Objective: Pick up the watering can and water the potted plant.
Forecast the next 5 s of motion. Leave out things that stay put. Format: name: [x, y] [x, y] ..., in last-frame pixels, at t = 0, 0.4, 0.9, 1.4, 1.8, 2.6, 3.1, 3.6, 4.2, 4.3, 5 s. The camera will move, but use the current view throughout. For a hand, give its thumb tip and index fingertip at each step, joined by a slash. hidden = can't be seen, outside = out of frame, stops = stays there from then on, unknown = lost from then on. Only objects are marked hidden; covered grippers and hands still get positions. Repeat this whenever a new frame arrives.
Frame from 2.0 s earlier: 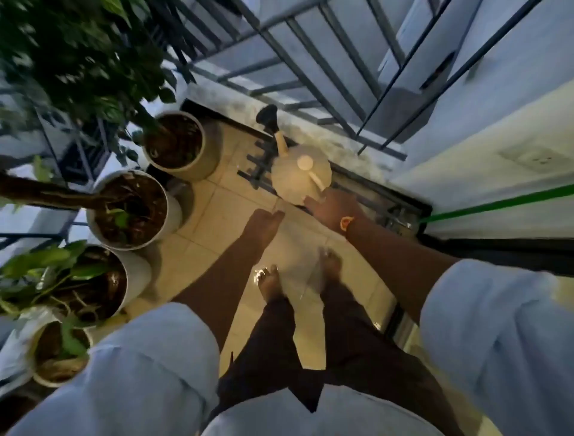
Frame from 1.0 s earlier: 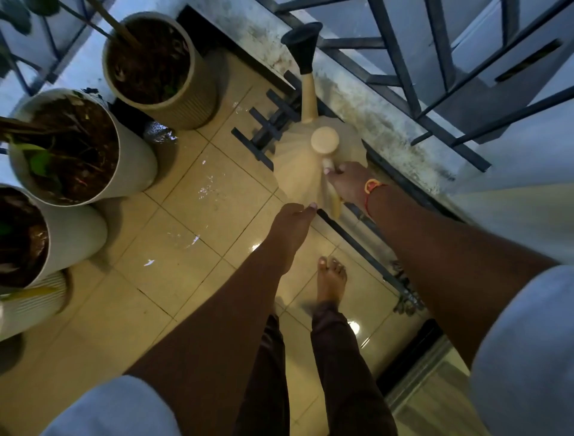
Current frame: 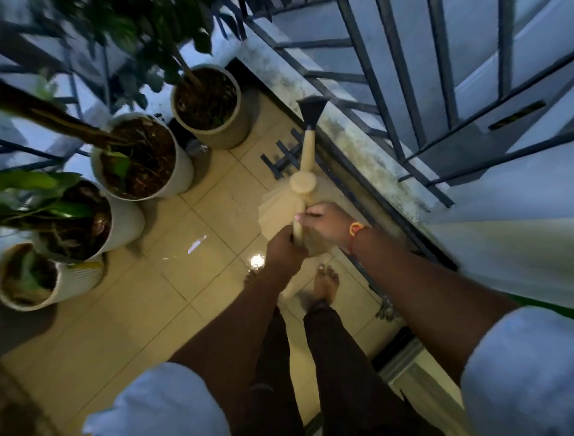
beige watering can with black nozzle: [298, 207] [200, 244] [101, 284] [127, 230] [133, 219] [177, 194] [180, 171] [183, 162] [181, 149] stops
left hand: [301, 251]/[301, 241] [187, 295]/[185, 293] [60, 354]/[57, 349] [67, 250]/[73, 247] [66, 226]/[66, 221] [134, 189]/[135, 182] [133, 152]/[138, 153] [136, 134]/[143, 139] [130, 116]/[138, 123] stops
right hand: [295, 218]/[296, 225] [241, 200]/[244, 205] [115, 187]/[133, 196] [140, 156]/[155, 167] [166, 173]/[167, 201] [207, 172]/[202, 191] [209, 152]/[205, 169] [212, 140]/[211, 161] [212, 120]/[212, 143] [213, 118]/[214, 140] [214, 115]/[216, 137]

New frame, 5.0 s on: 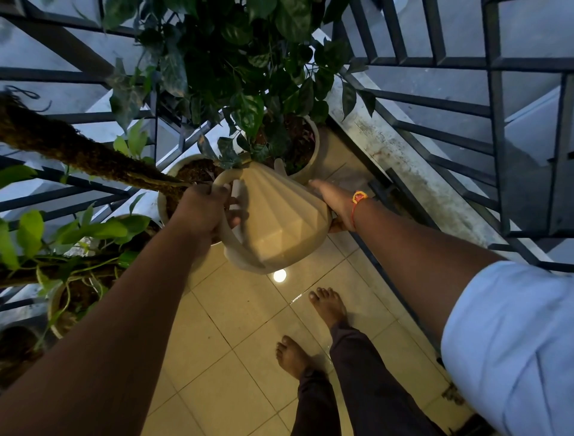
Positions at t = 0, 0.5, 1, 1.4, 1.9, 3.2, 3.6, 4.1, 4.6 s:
beige watering can with black nozzle: [274, 217] [273, 221] [255, 246] [212, 288] [176, 314] [160, 292] [166, 306] [157, 328] [93, 385]
left hand: [225, 185]/[230, 191] [231, 209]/[232, 209] [220, 266]/[219, 251] [171, 309]/[165, 297] [109, 314]/[119, 310] [87, 272]/[99, 278] [101, 321]/[110, 317] [118, 381]/[105, 369] outside/[28, 423]
right hand: [309, 180]/[307, 202] [309, 186]/[303, 209] [287, 206]/[288, 218] [240, 236]/[239, 253] [210, 268]/[214, 290] [203, 252]/[208, 275] [202, 258]/[202, 283] [185, 264]/[196, 277] [125, 318]/[149, 318]

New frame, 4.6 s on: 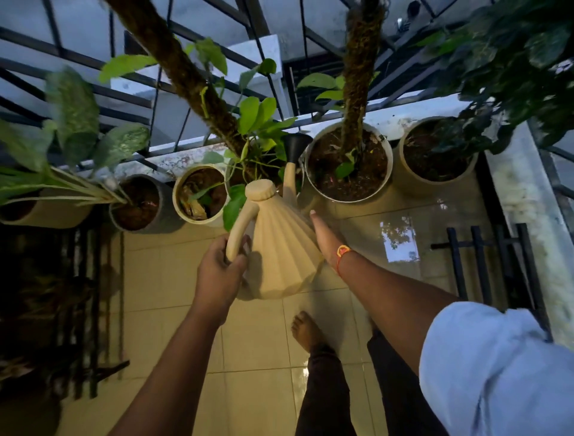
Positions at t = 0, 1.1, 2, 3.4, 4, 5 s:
beige watering can with black nozzle: [276, 241] [234, 232] [235, 234] [95, 267] [101, 236] [95, 231]
left hand: [246, 253]/[245, 237] [195, 205]/[195, 206] [198, 234]/[194, 223] [36, 287]/[34, 274] [44, 210]/[62, 214] [39, 205]/[53, 209]
right hand: [312, 209]/[309, 222] [279, 203]/[272, 228] [272, 200]/[267, 222] [141, 222]/[162, 239] [143, 213]/[149, 230] [136, 206]/[149, 230]

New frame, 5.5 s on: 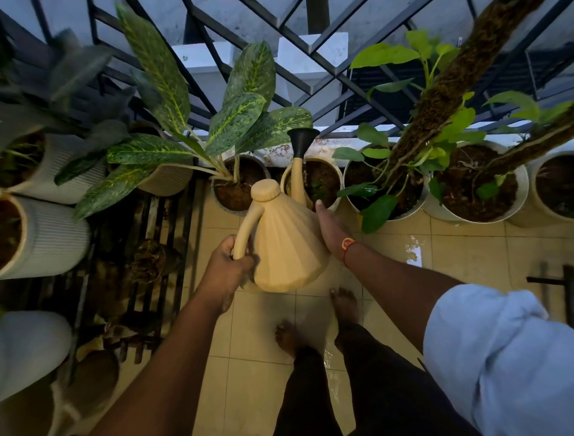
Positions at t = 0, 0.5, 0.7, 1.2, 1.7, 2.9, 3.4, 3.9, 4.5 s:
beige watering can with black nozzle: [283, 236] [268, 245] [243, 248] [180, 255] [181, 237] [171, 222] [170, 231] [163, 238] [89, 271]
left hand: [256, 262]/[252, 249] [240, 272]/[239, 261] [215, 270]/[212, 259] [143, 270]/[139, 260] [136, 213]/[142, 221] [122, 196]/[131, 202] [127, 239]/[127, 229] [130, 281]/[119, 266] [44, 322]/[38, 308]
right hand: [318, 199]/[312, 213] [302, 213]/[299, 221] [276, 214]/[276, 222] [210, 211]/[225, 227] [217, 200]/[227, 215] [209, 183]/[220, 210] [204, 190]/[215, 211] [196, 192]/[205, 210] [126, 216]/[146, 232]

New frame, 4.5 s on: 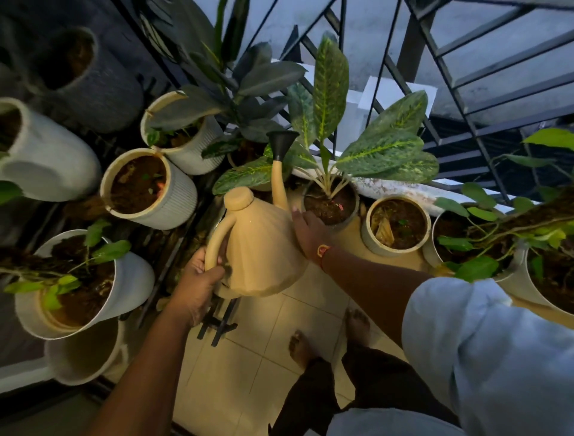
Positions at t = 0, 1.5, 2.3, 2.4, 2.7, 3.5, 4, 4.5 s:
beige watering can with black nozzle: [258, 243] [204, 181] [204, 161] [203, 160] [200, 157] [203, 177] [201, 206] [169, 245]
left hand: [228, 273]/[225, 260] [173, 163]/[174, 160] [173, 132]/[177, 129] [172, 131]/[176, 128] [169, 127]/[173, 124] [178, 168]/[175, 159] [176, 227]/[172, 210] [138, 261]/[136, 242]
right hand: [295, 208]/[294, 224] [237, 155]/[243, 179] [244, 145]/[242, 173] [243, 143]/[241, 171] [240, 140]/[236, 167] [236, 156]/[238, 179] [235, 172]/[243, 188] [204, 214]/[212, 226]

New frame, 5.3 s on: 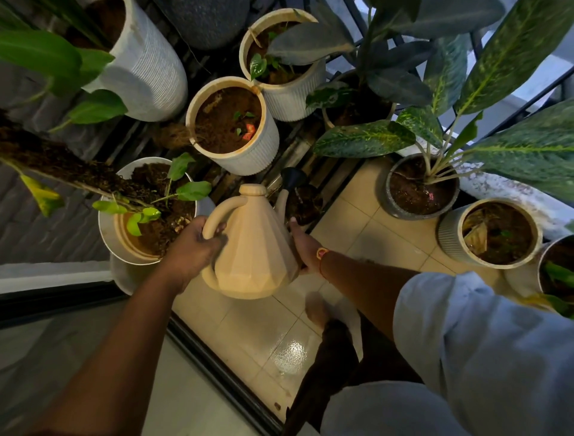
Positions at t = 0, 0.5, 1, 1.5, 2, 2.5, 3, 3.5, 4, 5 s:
beige watering can with black nozzle: [251, 245] [250, 260] [225, 296] [192, 336] [189, 345] [189, 335] [124, 332] [108, 312] [103, 281] [100, 277]
left hand: [227, 236]/[225, 227] [224, 260]/[224, 250] [191, 325]/[191, 308] [158, 355]/[154, 342] [157, 358]/[150, 345] [149, 359]/[143, 346] [52, 385]/[58, 357] [9, 312]/[26, 317] outside/[18, 273] outside/[13, 265]
right hand: [291, 218]/[289, 236] [289, 228]/[291, 242] [258, 257]/[261, 264] [226, 289]/[238, 297] unknown

